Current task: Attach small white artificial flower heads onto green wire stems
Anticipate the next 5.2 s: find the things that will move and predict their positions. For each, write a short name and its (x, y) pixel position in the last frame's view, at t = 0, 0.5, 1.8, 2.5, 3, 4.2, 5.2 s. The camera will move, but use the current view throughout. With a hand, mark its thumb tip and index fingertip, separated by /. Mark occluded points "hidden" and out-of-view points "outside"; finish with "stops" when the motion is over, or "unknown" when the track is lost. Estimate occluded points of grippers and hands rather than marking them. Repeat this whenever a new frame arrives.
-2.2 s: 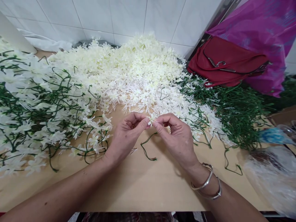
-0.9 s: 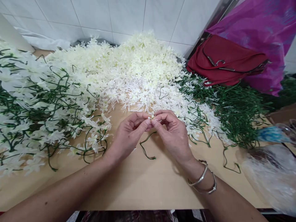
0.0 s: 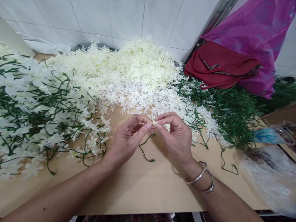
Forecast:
green wire stem: (141, 147) (141, 147) (136, 140) (135, 149) (134, 150) (131, 144) (134, 146)
small white flower head: (154, 123) (153, 119) (156, 126) (151, 127) (151, 129) (152, 126) (153, 126)
left hand: (152, 124)/(151, 126) (149, 124)/(148, 120) (148, 125)/(148, 127) (148, 127)/(147, 129) (148, 128)/(146, 130) (146, 123)/(146, 123) (149, 127)/(147, 128)
right hand: (155, 123)/(156, 126) (157, 121)/(157, 120) (155, 125)/(156, 125) (149, 126)/(153, 127) (147, 129)/(151, 128) (150, 127)/(154, 124) (151, 126)/(155, 126)

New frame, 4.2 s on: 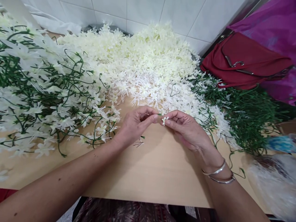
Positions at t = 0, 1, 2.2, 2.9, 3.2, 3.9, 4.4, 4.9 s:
green wire stem: (142, 136) (145, 138) (146, 139) (144, 140) (145, 142) (147, 139) (148, 138) (146, 140)
left hand: (159, 116)/(158, 117) (162, 121)/(159, 122) (162, 121)/(160, 122) (162, 121)/(159, 122) (162, 122)/(159, 123) (162, 118)/(160, 119) (162, 119)/(160, 122) (161, 120)/(160, 124)

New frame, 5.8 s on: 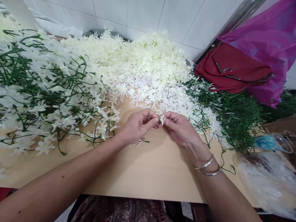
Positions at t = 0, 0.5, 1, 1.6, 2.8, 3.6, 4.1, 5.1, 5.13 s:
green wire stem: (143, 140) (143, 140) (143, 139) (138, 121) (140, 131) stops
small white flower head: (161, 119) (160, 119) (159, 117) (145, 93) (161, 137) stops
small white flower head: hidden hidden hidden hidden hidden (157, 113) (151, 111) (155, 113) (156, 113)
left hand: (160, 120)/(157, 122) (158, 120)/(157, 123) (159, 117)/(157, 120) (141, 94)/(140, 97) (154, 116)/(152, 112) (156, 114)/(154, 111) (153, 111)/(148, 107) (155, 112)/(151, 111) (156, 112)/(152, 111)
right hand: (161, 119)/(161, 120) (159, 117)/(161, 122) (159, 115)/(161, 118) (138, 141)/(135, 142) (172, 112)/(171, 107) (164, 114)/(158, 115) (165, 114)/(162, 115) (158, 118)/(162, 121) (158, 118)/(162, 121)

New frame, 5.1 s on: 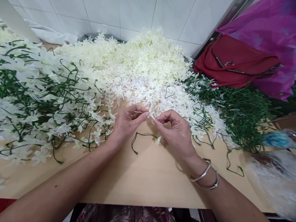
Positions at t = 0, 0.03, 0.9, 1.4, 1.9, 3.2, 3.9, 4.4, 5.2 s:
green wire stem: (137, 133) (137, 133) (137, 133) (137, 133) (145, 134) (139, 146) (137, 149) (139, 146) (139, 148)
small white flower head: (160, 140) (160, 140) (160, 140) (160, 140) (160, 140) (163, 162) (162, 163) (154, 165) (160, 161)
small white flower head: (152, 115) (152, 115) (156, 116) (158, 114) (162, 115) (154, 130) (148, 132) (150, 130) (149, 129)
left hand: (152, 114)/(147, 113) (152, 114)/(148, 113) (157, 120)/(155, 119) (154, 117)/(154, 111) (137, 149)/(145, 150) (148, 131)/(147, 130) (147, 132)/(147, 133) (147, 131)/(145, 128) (147, 131)/(144, 132)
right hand: (155, 120)/(159, 123) (155, 120)/(159, 123) (156, 119)/(155, 114) (162, 114)/(162, 115) (165, 113)/(167, 114) (154, 129)/(156, 127) (149, 131)/(152, 130) (151, 129)/(153, 128) (147, 127)/(151, 128)

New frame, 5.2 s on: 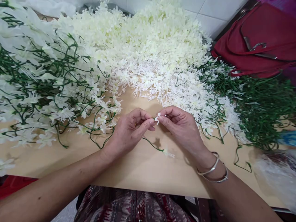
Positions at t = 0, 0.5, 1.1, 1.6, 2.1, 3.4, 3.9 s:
green wire stem: (144, 138) (145, 139) (147, 136) (146, 139) (144, 138) (144, 137) (133, 100)
small white flower head: (166, 152) (165, 152) (167, 147) (161, 151) (159, 149) (158, 147) (152, 109)
small white flower head: (157, 118) (156, 119) (158, 116) (158, 118) (156, 119) (155, 117) (138, 105)
left hand: (155, 121)/(151, 122) (154, 121)/(151, 122) (154, 120)/(151, 120) (155, 121)/(152, 121) (152, 118)/(150, 120) (151, 117)/(150, 119) (131, 103)/(127, 101)
right hand: (156, 117)/(159, 118) (155, 117)/(158, 118) (156, 116)/(156, 111) (157, 120)/(159, 118) (155, 119)/(157, 120) (154, 117)/(155, 117) (172, 106)/(174, 107)

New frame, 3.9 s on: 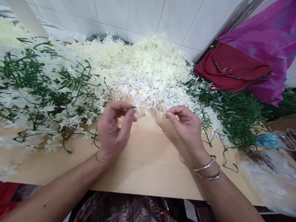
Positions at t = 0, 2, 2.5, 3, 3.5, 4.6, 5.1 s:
small white flower head: hidden (158, 119) (150, 125) (139, 106) (147, 110) (149, 113) (149, 111)
left hand: (133, 110)/(130, 109) (80, 65)/(78, 54) (151, 125)/(150, 127) (143, 106)/(140, 106) (149, 109)/(147, 112) (148, 115)/(152, 113) (149, 112)/(147, 111)
right hand: (165, 113)/(166, 114) (162, 117)/(160, 116) (156, 122)/(155, 122) (163, 127)/(163, 130) (152, 112)/(151, 115) (150, 114)/(151, 114) (151, 112)/(152, 115)

